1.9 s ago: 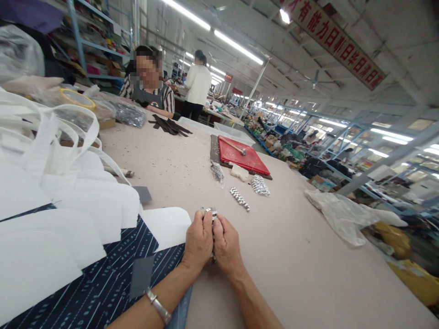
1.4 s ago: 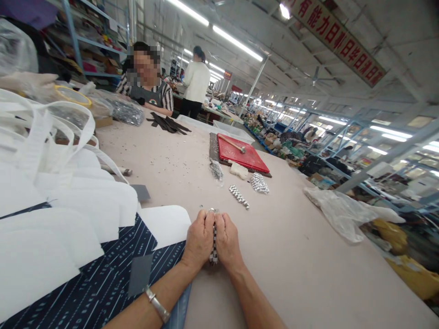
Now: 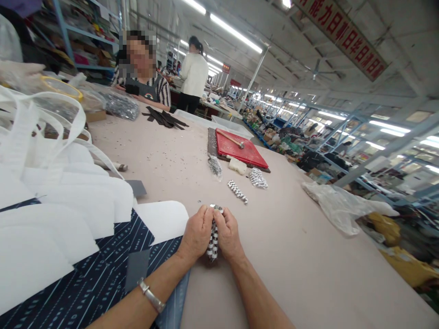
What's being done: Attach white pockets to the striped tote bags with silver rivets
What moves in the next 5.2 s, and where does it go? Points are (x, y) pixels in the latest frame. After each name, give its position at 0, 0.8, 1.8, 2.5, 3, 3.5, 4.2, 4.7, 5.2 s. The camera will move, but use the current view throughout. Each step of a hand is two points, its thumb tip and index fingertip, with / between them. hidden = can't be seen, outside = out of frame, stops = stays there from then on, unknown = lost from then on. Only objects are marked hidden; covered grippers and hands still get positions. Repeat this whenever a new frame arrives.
strip of silver rivets: (215, 234) (214, 234) (213, 234) (215, 236) (213, 235) (217, 232) (224, 230) (223, 230) (227, 226)
strip of silver rivets: hidden hidden hidden hidden hidden (212, 227) (218, 217) (214, 220) (214, 220)
left hand: (211, 209)/(212, 220) (211, 207)/(213, 218) (209, 206)/(211, 218) (209, 209)/(211, 221) (208, 206)/(210, 217) (208, 206)/(209, 218) (220, 214)/(218, 220) (216, 211)/(214, 220) (228, 228)/(212, 209)
right hand: (216, 212)/(217, 221) (212, 213)/(210, 213) (211, 214)/(208, 217) (214, 213)/(212, 218) (210, 214)/(210, 218) (218, 208)/(218, 218) (227, 203)/(225, 213) (226, 204)/(224, 213) (230, 203)/(228, 212)

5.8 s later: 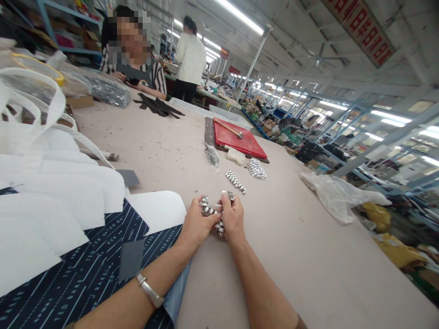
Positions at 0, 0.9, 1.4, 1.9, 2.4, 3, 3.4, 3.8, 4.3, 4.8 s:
strip of silver rivets: (224, 215) (227, 210) (227, 211) (227, 209) (226, 209) (226, 206) (226, 208) (225, 207) stops
right hand: (225, 194)/(223, 202) (228, 192)/(227, 199) (226, 194)/(225, 201) (226, 193)/(225, 200) (228, 191)/(226, 199) (226, 193)/(226, 198) (228, 191)/(226, 197) (227, 192)/(225, 198) (232, 190)/(229, 195) (224, 193)/(225, 198)

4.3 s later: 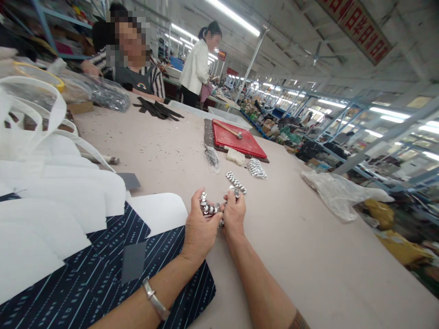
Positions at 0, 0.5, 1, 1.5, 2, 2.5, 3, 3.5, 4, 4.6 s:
strip of silver rivets: (228, 205) (225, 206) (223, 213) (222, 212) (225, 196) (222, 195) (226, 197) (224, 197) (222, 198) (223, 210)
right hand: (232, 190)/(230, 196) (225, 194)/(225, 199) (223, 191)/(222, 197) (222, 196)/(222, 200) stops

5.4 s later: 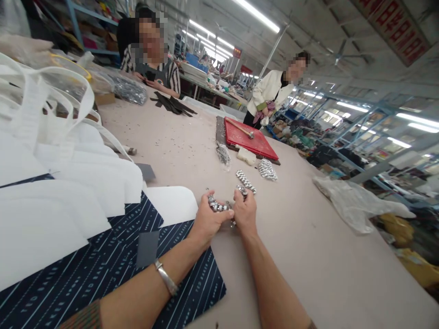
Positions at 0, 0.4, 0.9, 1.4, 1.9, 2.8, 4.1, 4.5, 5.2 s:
strip of silver rivets: (239, 203) (235, 210) (241, 196) (222, 178) (230, 184) stops
strip of silver rivets: (217, 206) (220, 208) (211, 196) (207, 199) (216, 200) (224, 194) (211, 200) (213, 200) (236, 213)
left hand: (233, 212)/(215, 192) (233, 216)/(219, 194) (211, 190)/(205, 182) (207, 187)/(208, 179) (212, 184)/(217, 179) (236, 193)/(237, 187) (204, 182)/(214, 182) (208, 184)/(219, 184) (248, 220)/(246, 226)
right hand: (238, 191)/(239, 196) (232, 191)/(232, 199) (237, 184)/(237, 189) (221, 179)/(221, 172) (217, 210)/(221, 204) (245, 202)/(244, 201) (229, 216)/(229, 209) (224, 214)/(223, 211) (244, 210)/(244, 209)

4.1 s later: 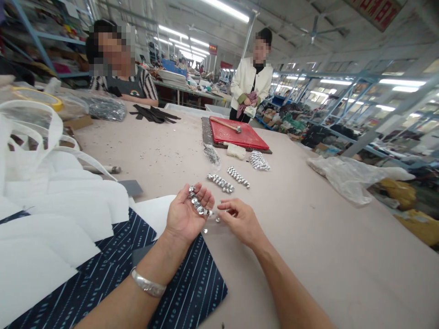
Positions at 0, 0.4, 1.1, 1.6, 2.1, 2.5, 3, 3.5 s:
strip of silver rivets: (199, 204) (201, 203) (224, 212) (223, 212) (223, 212) (224, 213) (222, 210) (216, 207)
left hand: (190, 187)/(199, 185) (194, 188)/(204, 186) (236, 217)/(237, 222) (231, 212)/(230, 217) (227, 215)/(228, 218) (226, 218)/(227, 218) (227, 214)/(224, 218) (227, 203)/(221, 212)
right hand: (220, 216)/(219, 209) (213, 215)/(212, 212) (230, 207)/(232, 206) (234, 212)/(226, 206) (235, 216)/(223, 209) (235, 217)/(224, 211) (230, 204)/(230, 201) (226, 203)/(228, 204)

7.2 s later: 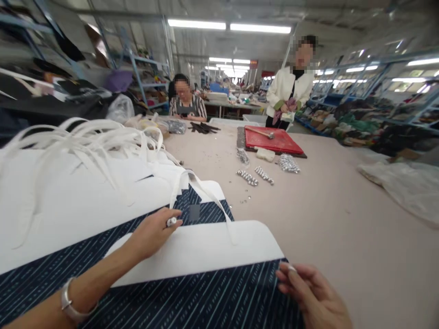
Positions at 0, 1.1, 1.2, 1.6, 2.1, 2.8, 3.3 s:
strip of silver rivets: (171, 221) (191, 226) (194, 226) (196, 228) stops
navy striped tote bag with white panel and handle: (192, 277) (175, 296) (175, 295) (174, 290) (173, 291) (173, 293) (171, 289)
single silver rivet: (292, 268) (193, 291) (192, 290) (191, 288) (190, 288) (192, 287) (192, 285)
left hand: (180, 221)/(182, 216) (186, 251)/(187, 241) (183, 255)/(188, 244) (184, 261)/(192, 265) (193, 255)/(192, 265) (194, 257)/(190, 266) (195, 258)/(194, 263)
right hand: (292, 278)/(290, 275) (197, 295)/(192, 293) (198, 294)/(192, 293) (197, 291)/(190, 292) (197, 291)/(189, 292) (197, 291)/(194, 297) (198, 286)/(193, 293)

